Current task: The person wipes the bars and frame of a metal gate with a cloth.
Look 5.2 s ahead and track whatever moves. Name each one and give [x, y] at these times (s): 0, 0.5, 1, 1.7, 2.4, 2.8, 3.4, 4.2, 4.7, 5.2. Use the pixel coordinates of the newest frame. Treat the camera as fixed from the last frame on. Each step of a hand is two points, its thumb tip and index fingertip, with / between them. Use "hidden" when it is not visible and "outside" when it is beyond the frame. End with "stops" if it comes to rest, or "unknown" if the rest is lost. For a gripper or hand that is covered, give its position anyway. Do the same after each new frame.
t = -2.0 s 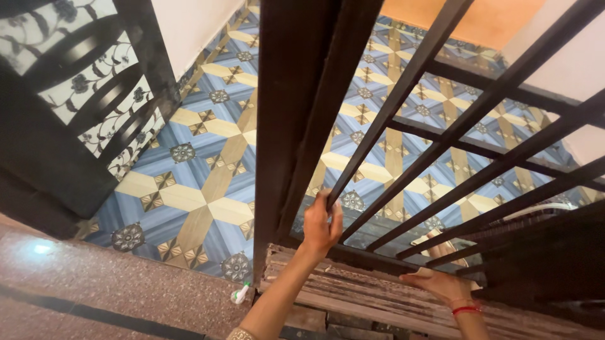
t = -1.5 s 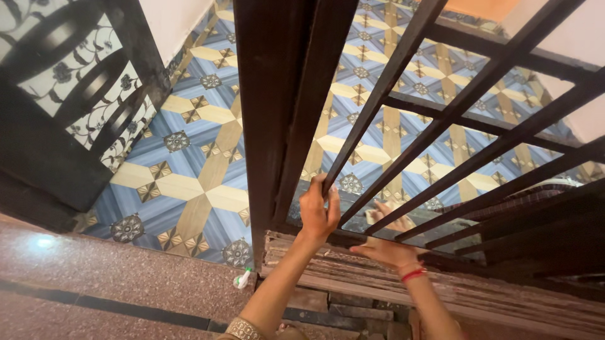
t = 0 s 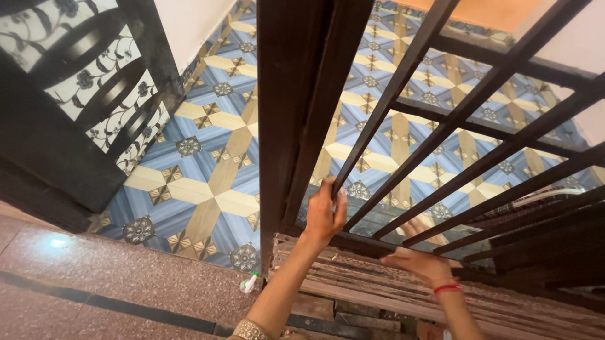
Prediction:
beige cloth: [421, 242] [446, 245] [389, 227] [355, 212] [419, 233] [452, 246] [396, 224] [359, 220] [357, 222] [349, 275]
right hand: [383, 264]/[392, 249] [409, 271]/[433, 248] [352, 256]/[376, 214] [316, 242]/[321, 225] [386, 262]/[404, 252] [413, 269]/[429, 280] [358, 254]/[375, 211] [318, 239]/[323, 218] [342, 243]/[345, 231] [369, 274]/[362, 268]

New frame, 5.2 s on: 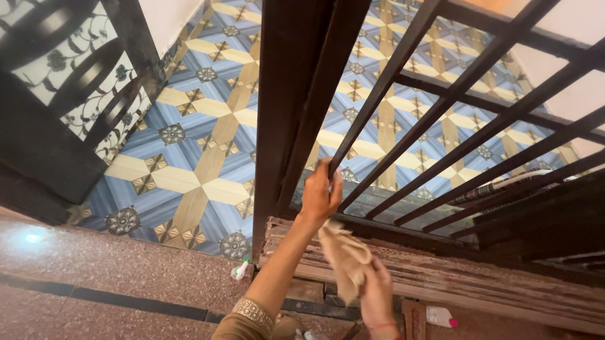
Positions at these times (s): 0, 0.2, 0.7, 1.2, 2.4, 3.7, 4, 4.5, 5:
beige cloth: [344, 257] [376, 257] [428, 118] [384, 161] [416, 243] [416, 172] [372, 210] [501, 165] [450, 183]
left hand: [337, 171]/[335, 161] [336, 170]/[334, 160] [336, 169]/[333, 159] [336, 168]/[333, 159] [336, 169]/[334, 160] [333, 167]/[330, 160] [333, 167]/[330, 161] [326, 170]/[325, 166] [324, 168]/[324, 165]
right hand: [364, 254]/[356, 249] [397, 252]/[389, 245] [405, 125]/[414, 129] [369, 163]/[380, 158] [442, 233]/[451, 217] [418, 170]/[438, 158] [386, 210]/[385, 201] [512, 173]/[533, 160] [456, 180]/[451, 171]

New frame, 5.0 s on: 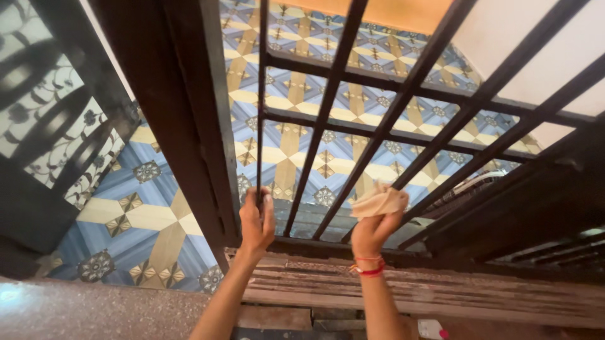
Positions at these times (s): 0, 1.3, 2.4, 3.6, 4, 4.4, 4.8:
beige cloth: [380, 201] [451, 191] [505, 185] [527, 200] [440, 247] [412, 255] [426, 282]
right hand: [385, 199]/[381, 190] [453, 191]/[455, 180] [497, 195]/[528, 186] [514, 197]/[529, 190] [434, 244]/[450, 240] [414, 247]/[429, 253] [424, 291]/[453, 279]

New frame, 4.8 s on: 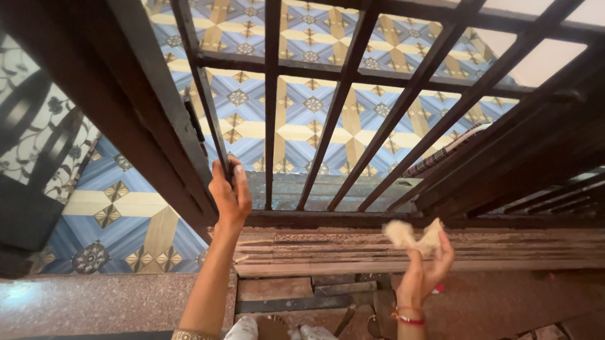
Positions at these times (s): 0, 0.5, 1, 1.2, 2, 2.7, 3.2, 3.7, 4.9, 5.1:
beige cloth: [414, 236] [382, 270] [388, 224] [388, 219] [334, 212] [280, 187] [365, 189] [318, 188] [359, 188] [347, 189]
right hand: [412, 245]/[441, 231] [402, 284]/[407, 272] [382, 229]/[390, 217] [369, 220]/[380, 207] [303, 215]/[310, 209] [256, 211]/[265, 192] [353, 200]/[355, 191] [297, 201]/[305, 186] [345, 194]/[348, 184] [321, 207]/[332, 185]

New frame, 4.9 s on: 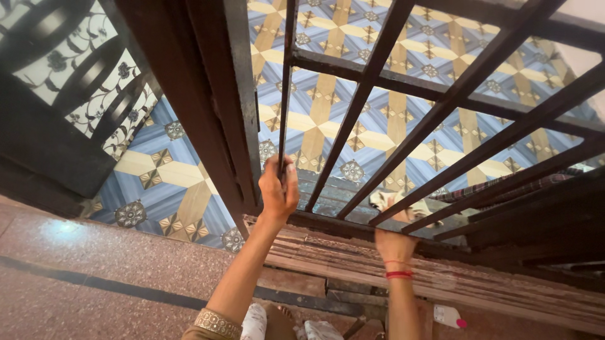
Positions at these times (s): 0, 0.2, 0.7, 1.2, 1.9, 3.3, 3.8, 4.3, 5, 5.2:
beige cloth: [399, 206] [387, 206] [367, 259] [362, 256] [383, 229] [352, 282] [314, 266] [314, 262] [279, 273] [292, 265]
left hand: [289, 164]/[289, 161] [288, 163]/[288, 161] [288, 161]/[289, 160] [288, 162]/[289, 160] [287, 162]/[287, 159] [351, 292]/[345, 270] [297, 255]/[291, 249] [276, 263]/[278, 254] [251, 263]/[257, 251] [264, 270]/[265, 257]
right hand: [383, 210]/[388, 200] [356, 219]/[371, 198] [370, 283]/[368, 270] [376, 278]/[387, 252] [361, 225]/[384, 212] [357, 275]/[368, 270] [334, 265]/[338, 248] [338, 265]/[347, 250] [319, 283]/[318, 276] [305, 286]/[298, 278]

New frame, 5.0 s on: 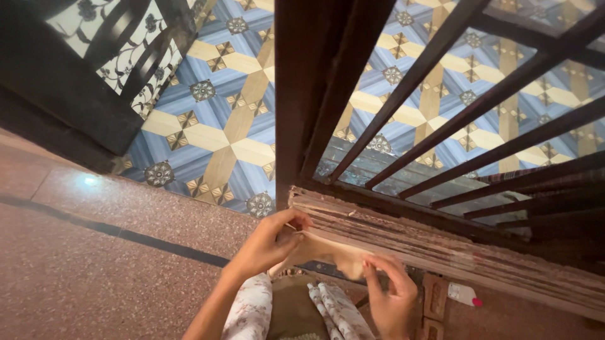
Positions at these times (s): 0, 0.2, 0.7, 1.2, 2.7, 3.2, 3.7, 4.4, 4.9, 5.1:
beige cloth: [326, 253] [335, 245] [324, 257] [332, 249] [355, 265] [361, 262] [373, 264] [354, 234] [398, 114] [439, 37]
left hand: [299, 240]/[305, 228] [301, 247]/[303, 234] [321, 246]/[307, 230] [331, 245]/[315, 235] [349, 268]/[356, 253] [328, 276]/[340, 258] [324, 267]/[337, 264] [319, 237]/[323, 234] [391, 161]/[378, 101] [431, 117]/[419, 32]
right hand: [365, 267]/[365, 259] [353, 268]/[347, 260] [339, 296]/[332, 282] [346, 268]/[343, 256] [365, 264]/[363, 259] [400, 263]/[413, 252] [412, 261]/[422, 258] [399, 251]/[384, 238] [401, 152]/[421, 100] [453, 105]/[440, 32]

